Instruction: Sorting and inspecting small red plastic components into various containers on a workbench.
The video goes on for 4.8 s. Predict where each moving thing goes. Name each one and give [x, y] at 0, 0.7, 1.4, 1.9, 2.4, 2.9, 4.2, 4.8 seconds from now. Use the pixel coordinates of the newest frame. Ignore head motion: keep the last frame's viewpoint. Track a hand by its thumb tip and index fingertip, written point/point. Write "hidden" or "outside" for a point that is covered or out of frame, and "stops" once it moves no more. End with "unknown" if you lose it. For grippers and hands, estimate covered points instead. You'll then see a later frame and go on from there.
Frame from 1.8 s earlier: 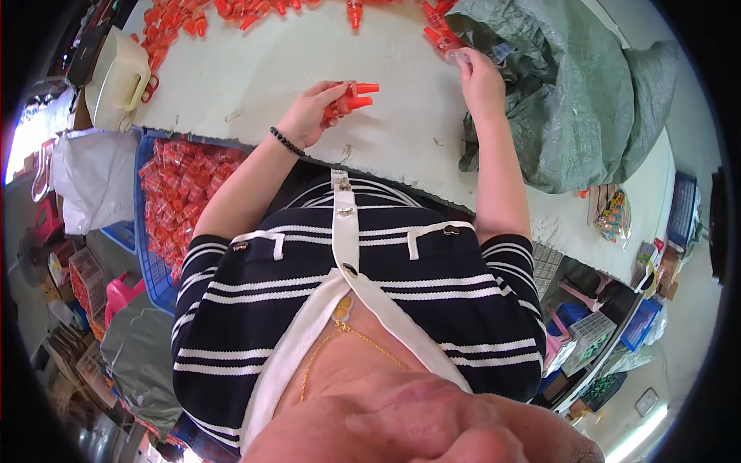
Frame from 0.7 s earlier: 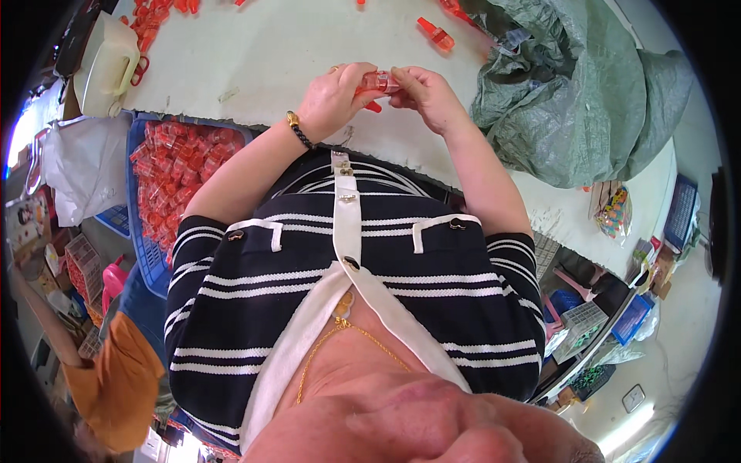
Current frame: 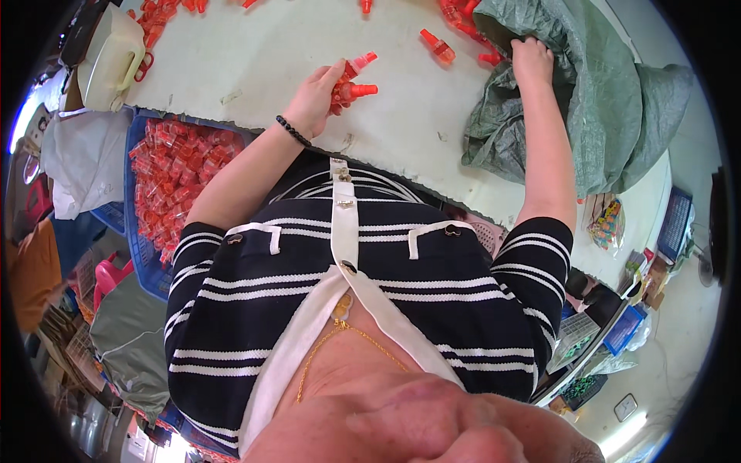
small red plastic bottle: [351, 69] [350, 64] [332, 77] hidden hidden hidden hidden hidden
small red plastic bottle: [351, 91] [355, 87] [338, 105] hidden hidden hidden hidden hidden
small red plastic bottle: [439, 47] [439, 47] [439, 47] [439, 47] [440, 50] [430, 49] [371, 74] [376, 82]
small red plastic bottle: hidden hidden hidden hidden hidden [304, 37] [362, 98] [369, 102]
left hand: [339, 62]/[349, 73] [345, 55]/[348, 65] [336, 85]/[324, 67] [134, 216]/[129, 225] [240, 17]/[231, 10] [302, 22]/[307, 9] [359, 61]/[376, 82] [379, 93]/[372, 70]
right hand: [520, 48]/[519, 44] [368, 98]/[371, 72] [347, 103]/[342, 98] [364, 93]/[359, 85] [437, 55]/[444, 39] [412, 60]/[417, 49] [392, 85]/[393, 60] [399, 74]/[388, 79]

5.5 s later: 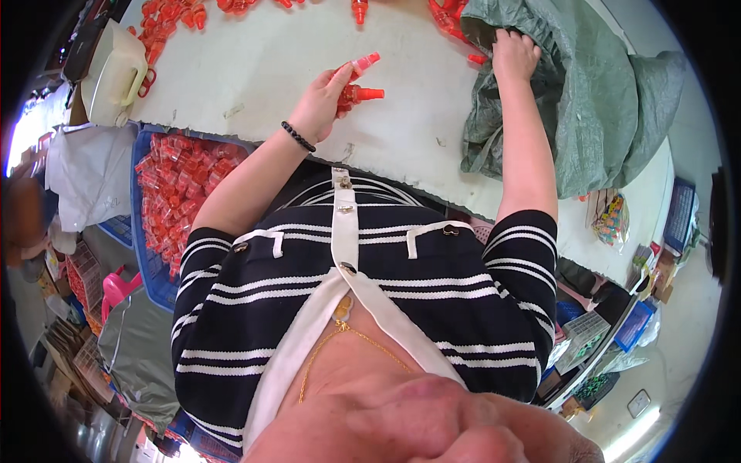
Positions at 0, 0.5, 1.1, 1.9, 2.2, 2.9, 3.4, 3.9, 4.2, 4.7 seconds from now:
small red plastic bottle: [478, 59] [478, 59] [478, 59] [461, 56] [454, 55] [384, 70] [368, 80] [374, 92] [375, 90] [364, 71]
small red plastic bottle: hidden hidden hidden hidden hidden [372, 93] [355, 106] [358, 117] [364, 123] [362, 98]
clear plastic cap: hidden hidden hidden hidden hidden hidden [497, 51] [398, 89] [393, 91] [378, 65]
left hand: [345, 65]/[355, 74] [345, 62]/[356, 72] [349, 68]/[339, 60] [172, 210]/[160, 200] [277, 34]/[270, 29] [380, 70]/[387, 70] [358, 73]/[368, 85] [373, 76]/[379, 98] [386, 97]/[379, 89] [363, 68]/[365, 75]
right hand: [497, 42]/[501, 33] [381, 100]/[376, 77] [360, 95]/[361, 82] [475, 57]/[477, 49] [455, 58]/[457, 51] [401, 78]/[404, 65] [502, 53]/[501, 43] [401, 100]/[396, 77] [395, 102]/[392, 84] [500, 44]/[500, 35]

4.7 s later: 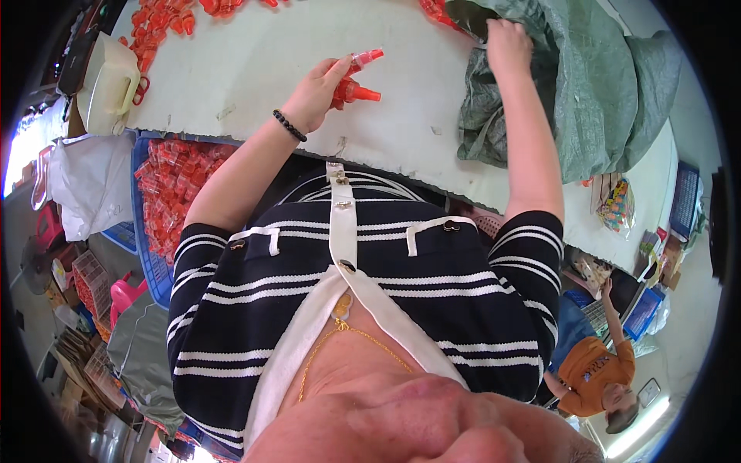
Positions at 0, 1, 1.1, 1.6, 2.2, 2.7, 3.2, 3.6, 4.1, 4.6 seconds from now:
small red plastic bottle: [352, 65] [328, 63] [329, 63] [310, 96] hidden hidden hidden hidden hidden hidden
small red plastic bottle: hidden hidden hidden hidden hidden hidden hidden [407, 69] [415, 74] [362, 95]
small red plastic bottle: hidden hidden hidden hidden hidden hidden hidden hidden [288, 45] [356, 81]
bunch of red plastic bottles: hidden hidden hidden outside outside outside outside [356, 22] stops
clear plastic cap: [366, 58] [348, 47] [350, 47] [362, 70] hidden hidden hidden hidden hidden hidden
left hand: [351, 62]/[354, 69] [336, 55]/[344, 64] [339, 56]/[345, 64] [339, 92]/[326, 71] [151, 237]/[141, 249] [242, 19]/[212, 2] [319, 28]/outside [302, 65]/[290, 37] [297, 49]/[286, 38] [346, 81]/[357, 81]
right hand: [491, 29]/[491, 21] [367, 91]/[364, 71] [361, 94]/[358, 74] [355, 99]/[348, 99] [359, 85]/[354, 73] outside [366, 17]/outside [394, 62]/[394, 30] [406, 81]/[408, 68] [384, 93]/[386, 77]

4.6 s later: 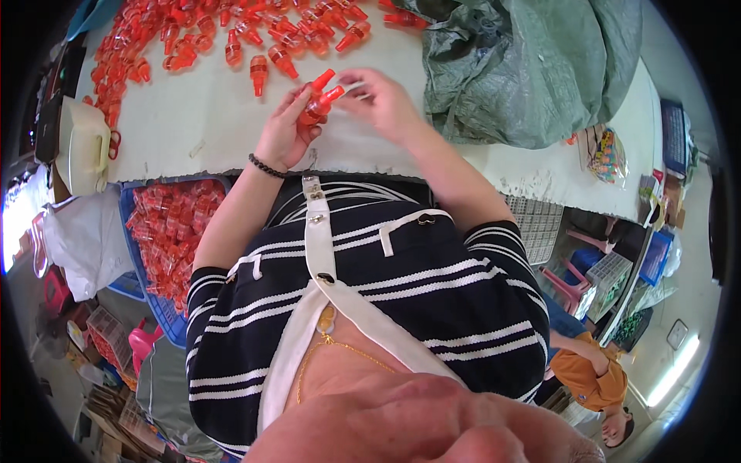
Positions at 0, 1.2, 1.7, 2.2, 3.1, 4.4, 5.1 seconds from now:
small red plastic bottle: [322, 103] [327, 101] [336, 111] [303, 83] [285, 80] [264, 127] hidden
small red plastic bottle: [313, 90] [321, 127] [316, 116] [312, 106] [297, 100] [272, 149] hidden
clear plastic cap: hidden [344, 92] [354, 108] [315, 72] [296, 70] [283, 112] hidden
left hand: [302, 93]/[314, 90] [316, 93]/[334, 109] [339, 122]/[335, 96] [295, 81]/[306, 85] [283, 78]/[292, 87] [271, 140]/[256, 118] [217, 106]/[204, 94]
right hand: [342, 97]/[341, 80] [347, 104]/[340, 82] [355, 95]/[349, 109] [482, 32]/[498, 25] [371, 79]/[370, 57] [304, 119]/[303, 115] [360, 62]/[360, 43]

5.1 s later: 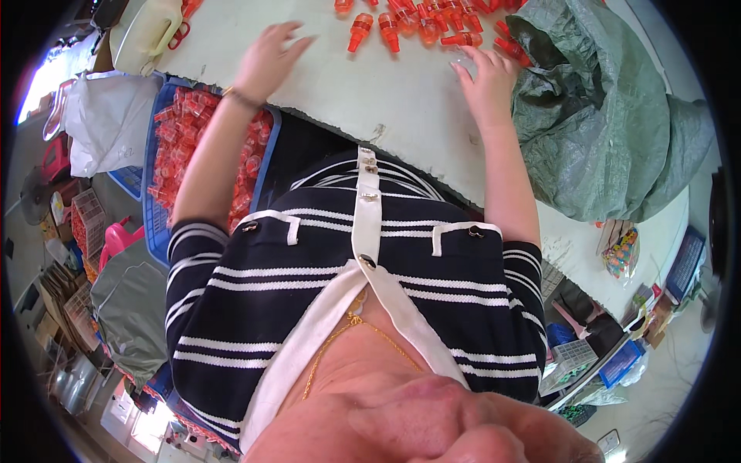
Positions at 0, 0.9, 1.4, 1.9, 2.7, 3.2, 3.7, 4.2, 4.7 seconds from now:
small red plastic bottle: [360, 30] [394, 68] [402, 77] [371, 52] [393, 91] [393, 99] hidden hidden hidden
small red plastic bottle: [389, 30] [389, 30] [389, 30] [392, 26] [415, 65] [417, 70] [245, 99] hidden hidden
small red plastic bottle: hidden hidden outside outside outside outside outside outside [361, 23]
clear plastic cap: [465, 61] [417, 73] [425, 83] [376, 57] [395, 103] [395, 107] hidden hidden hidden
left hand: [308, 40]/[299, 23] [388, 51]/[395, 65] [406, 69]/[405, 59] [399, 24]/[384, 14] [415, 56]/[409, 51] [418, 72]/[419, 56] [253, 108]/[255, 91] [283, 41]/[271, 26] [359, 19]/[355, 17]
right hand: [459, 66]/[467, 50] [411, 82]/[417, 61] [426, 84]/[419, 78] [567, 87]/[573, 75] [434, 89]/[444, 66] [422, 92]/[430, 75] [504, 71]/[508, 60] [566, 91]/[577, 86] [478, 83]/[489, 65]

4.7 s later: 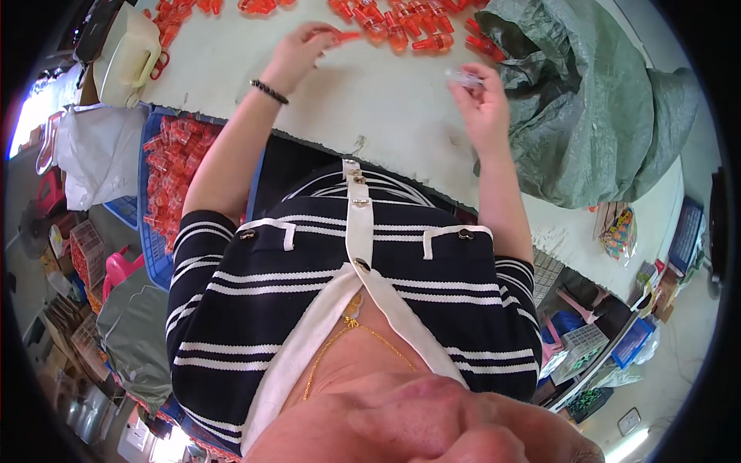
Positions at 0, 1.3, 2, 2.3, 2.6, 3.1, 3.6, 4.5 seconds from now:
small red plastic bottle: [332, 39] [366, 67] [348, 84] [340, 93] [358, 106] [365, 103] hidden hidden
small red plastic bottle: hidden hidden [358, 39] [372, 64] [382, 74] [385, 111] hidden hidden
small red plastic bottle: [433, 43] [433, 43] [433, 43] [433, 43] [433, 43] [433, 43] [434, 43] [425, 57]
clear plastic cap: [465, 79] [379, 69] [353, 92] [340, 104] [359, 116] hidden hidden hidden
clear plastic cap: hidden hidden [491, 75] [418, 76] [400, 77] hidden hidden hidden
left hand: [330, 35]/[327, 33] [378, 74]/[377, 64] [366, 42]/[358, 19] [350, 46]/[367, 57] [368, 58]/[386, 73] [371, 106]/[377, 87] [180, 165]/[174, 148] [356, 38]/[348, 24]
right hand: [452, 86]/[461, 67] [502, 65]/[513, 64] [479, 81]/[492, 65] [414, 89]/[416, 65] [399, 85]/[401, 63] [395, 103]/[381, 107] [434, 55]/[428, 37] [427, 73]/[436, 64]

